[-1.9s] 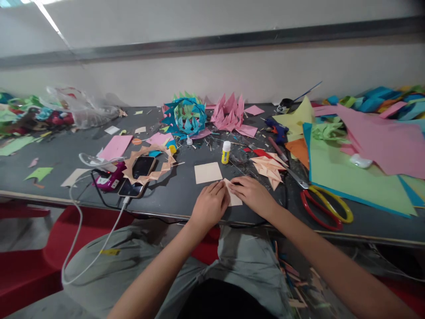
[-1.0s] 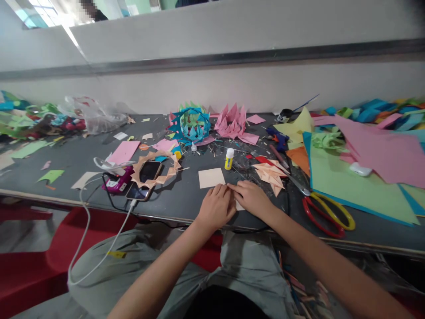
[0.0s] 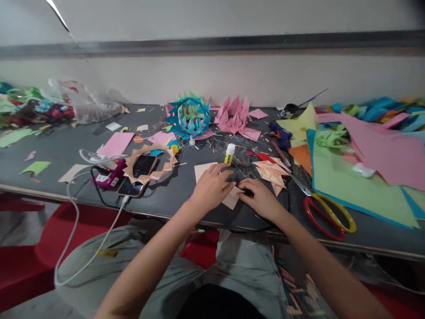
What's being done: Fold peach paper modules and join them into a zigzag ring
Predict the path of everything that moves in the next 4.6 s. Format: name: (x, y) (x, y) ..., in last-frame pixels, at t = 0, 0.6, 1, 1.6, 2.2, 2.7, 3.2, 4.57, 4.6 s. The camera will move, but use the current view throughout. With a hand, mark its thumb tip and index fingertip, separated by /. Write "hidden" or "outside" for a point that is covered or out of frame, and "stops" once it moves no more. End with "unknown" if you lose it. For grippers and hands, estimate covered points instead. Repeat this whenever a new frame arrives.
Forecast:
folded peach paper module: (232, 197) (239, 205) (236, 199) (231, 201) (232, 205) stops
left hand: (234, 183)/(234, 174) (229, 190)/(228, 192) (230, 190)/(225, 192) (223, 192)/(221, 196) (227, 201)/(230, 198) (227, 201)/(229, 198) (227, 201)/(230, 198) (236, 213)/(233, 199) (235, 214)/(233, 198)
right hand: (238, 192)/(238, 193) (236, 192)/(236, 194) (236, 188)/(238, 192) (235, 190)/(233, 193) (238, 197)/(231, 198) (237, 197)/(232, 199) (237, 198)/(232, 199) (237, 193)/(229, 190) (235, 192)/(227, 189)

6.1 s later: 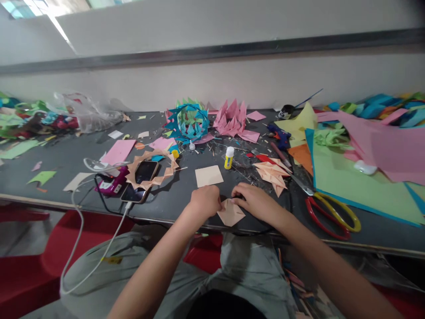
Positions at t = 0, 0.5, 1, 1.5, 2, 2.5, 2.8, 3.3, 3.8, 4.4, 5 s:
folded peach paper module: (230, 213) (229, 212) (231, 196) (230, 198) (229, 198) (230, 195) (232, 195) stops
left hand: (221, 210)/(218, 207) (218, 208)/(218, 208) (221, 195)/(225, 196) (221, 197)/(225, 199) (220, 201)/(222, 201) (234, 220)/(231, 198) (237, 224)/(230, 198) (229, 207)/(230, 198) (231, 201)/(229, 201) stops
right hand: (234, 200)/(234, 200) (236, 213)/(235, 217) (237, 189)/(226, 183) (231, 194)/(226, 195) (231, 195)/(226, 196) (231, 194)/(225, 195) (231, 190)/(229, 191) (240, 181)/(234, 180) (235, 202)/(229, 198) (236, 202)/(232, 204) (235, 192)/(239, 197)

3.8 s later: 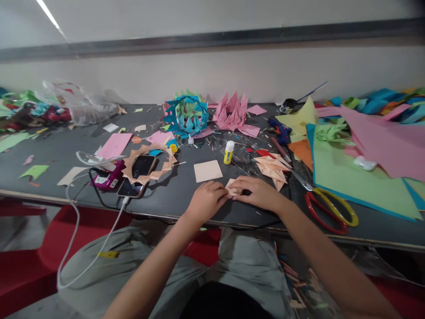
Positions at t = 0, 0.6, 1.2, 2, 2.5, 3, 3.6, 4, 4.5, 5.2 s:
folded peach paper module: (231, 188) (232, 188) (232, 187) (232, 188) (234, 188) (233, 190) (227, 198) (235, 197) (230, 198) (229, 198)
left hand: (230, 196)/(228, 196) (227, 197)/(230, 192) (229, 197)/(230, 194) (232, 213)/(233, 193) (234, 212)/(232, 195) (233, 211)/(231, 205) (226, 190)/(228, 185) (228, 191)/(227, 193) (223, 194)/(223, 196) (221, 196)/(224, 198)
right hand: (235, 196)/(228, 192) (235, 196)/(231, 199) (234, 187)/(239, 192) (233, 187)/(236, 191) (232, 190)/(234, 187) (241, 190)/(237, 184) (232, 192)/(232, 190) (231, 190)/(230, 191) (231, 192)/(225, 191) (233, 194)/(228, 197)

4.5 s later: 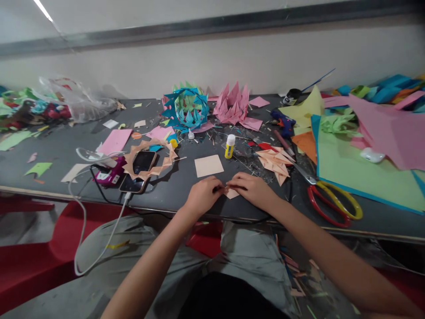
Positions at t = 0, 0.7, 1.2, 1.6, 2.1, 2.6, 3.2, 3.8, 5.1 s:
folded peach paper module: (231, 192) (230, 192) (230, 192) (237, 190) (235, 186) (235, 187) (233, 187) (234, 185) (225, 180)
left hand: (223, 189)/(224, 191) (222, 191)/(225, 192) (222, 197)/(223, 193) (229, 197)/(229, 193) (230, 196)/(233, 197) (231, 199)/(234, 198) (231, 201)/(232, 199) (229, 199)/(230, 197) (226, 194)/(224, 183)
right hand: (232, 186)/(225, 186) (234, 188)/(229, 192) (236, 191)/(228, 188) (237, 200)/(231, 183) (238, 194)/(235, 197) (235, 190)/(234, 192) (233, 190)/(235, 190) (238, 185)/(235, 186) (241, 179)/(235, 177)

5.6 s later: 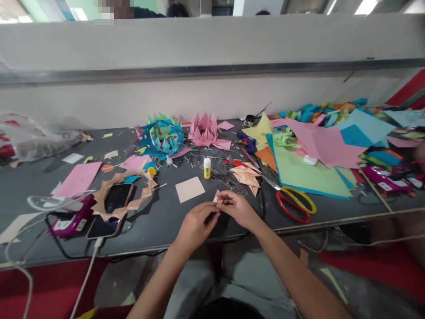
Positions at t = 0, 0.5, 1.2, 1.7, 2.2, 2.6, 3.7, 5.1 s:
peach paper square: (190, 189) (192, 188) (195, 191) (203, 206) (209, 206) (215, 213) (216, 215) (209, 214)
left hand: (216, 214)/(220, 212) (195, 196)/(193, 191) (196, 201)/(196, 199) (200, 216)/(197, 199) (205, 206)/(197, 187) (203, 209)/(205, 207) (202, 221)/(207, 217) (204, 230)/(205, 214)
right hand: (217, 205)/(216, 197) (244, 191)/(241, 183) (213, 205)/(208, 200) (211, 206)/(206, 197) (212, 202)/(210, 185) (221, 205)/(218, 205) (231, 215)/(223, 219) (217, 217)/(212, 209)

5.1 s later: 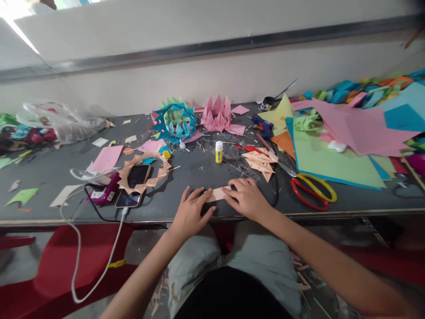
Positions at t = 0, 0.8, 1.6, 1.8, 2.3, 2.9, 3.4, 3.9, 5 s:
peach paper square: (218, 194) (225, 189) (229, 197) (229, 199) (228, 199) (232, 201) (232, 210) (225, 188) (226, 191)
left hand: (213, 208)/(214, 194) (219, 190)/(220, 190) (217, 185)/(216, 191) (219, 189)/(217, 193) (218, 187)/(218, 189) (222, 193)/(223, 195) (223, 199)/(224, 200) (214, 180)/(216, 180) (220, 188)/(222, 185)
right hand: (226, 197)/(221, 191) (233, 186)/(233, 182) (233, 182)/(235, 187) (232, 185)/(231, 186) (231, 188)/(232, 187) (231, 187)/(229, 189) (235, 197)/(228, 197) (226, 178)/(224, 177) (229, 184)/(223, 184)

